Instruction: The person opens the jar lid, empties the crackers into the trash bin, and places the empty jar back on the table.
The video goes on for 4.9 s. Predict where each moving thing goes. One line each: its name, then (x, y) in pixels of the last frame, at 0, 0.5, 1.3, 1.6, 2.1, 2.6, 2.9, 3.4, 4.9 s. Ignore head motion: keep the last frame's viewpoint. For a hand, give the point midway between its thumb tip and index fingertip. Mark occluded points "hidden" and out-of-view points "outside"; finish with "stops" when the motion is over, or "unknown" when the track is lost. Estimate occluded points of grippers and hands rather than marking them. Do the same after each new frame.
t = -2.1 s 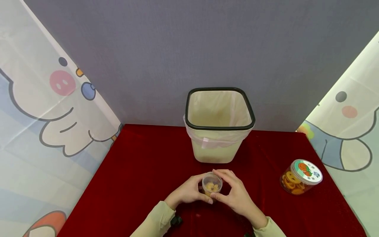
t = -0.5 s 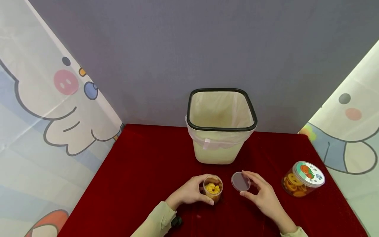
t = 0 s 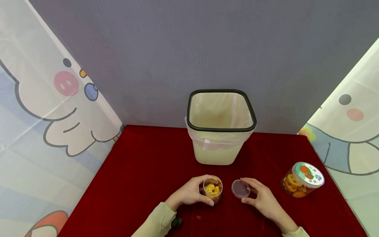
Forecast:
right hand: (242, 194) (241, 195) (242, 196) (243, 194) (247, 181) (254, 161) (262, 145) (257, 126) (247, 120)

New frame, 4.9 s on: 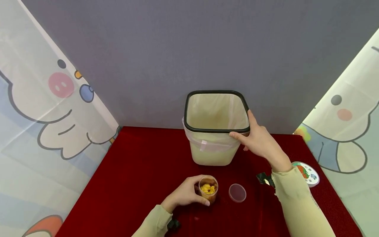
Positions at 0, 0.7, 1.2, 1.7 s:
small clear plastic jar: (208, 189) (185, 167) (169, 146) (167, 129)
left hand: (212, 195) (187, 169) (172, 145) (171, 127)

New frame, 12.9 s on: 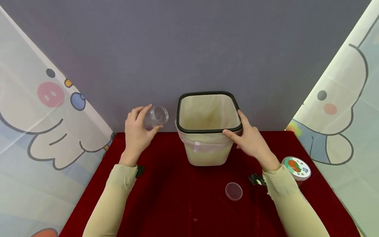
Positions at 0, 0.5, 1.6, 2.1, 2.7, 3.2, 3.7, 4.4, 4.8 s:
small clear plastic jar: hidden (155, 135) (164, 161) (175, 169) (191, 177) (194, 182) stops

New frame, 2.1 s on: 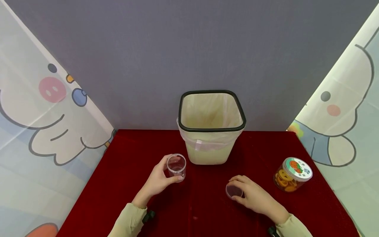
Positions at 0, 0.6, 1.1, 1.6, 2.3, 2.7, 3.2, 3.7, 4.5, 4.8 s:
small clear plastic jar: (176, 168) (195, 174) (196, 179) (193, 180) stops
large snack jar with persimmon label: (293, 174) (293, 174) (293, 174) (293, 174) (293, 174) (293, 174) (293, 174) (292, 175) (281, 171) (266, 173)
left hand: (179, 170) (195, 180) (197, 185) (195, 184) (191, 184) (182, 180) (175, 173) (176, 172) (184, 166) (188, 166)
right hand: (231, 197) (231, 204) (230, 202) (233, 198) (254, 188) (278, 180) (305, 174) (304, 173) (289, 171) (274, 173)

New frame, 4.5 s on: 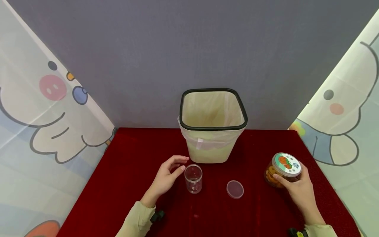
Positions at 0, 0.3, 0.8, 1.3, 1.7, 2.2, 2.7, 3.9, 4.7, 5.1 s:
large snack jar with persimmon label: (282, 170) (268, 172) (243, 184) (221, 183) (217, 183) (217, 183) (217, 184) (217, 183) (214, 182) (217, 183)
left hand: (185, 165) (189, 165) (194, 167) (203, 171) (210, 177) (219, 186) (221, 186) (222, 187) (217, 180) (213, 200)
right hand: (290, 170) (275, 172) (246, 186) (221, 184) (216, 185) (216, 186) (216, 186) (215, 187) (213, 186) (216, 187)

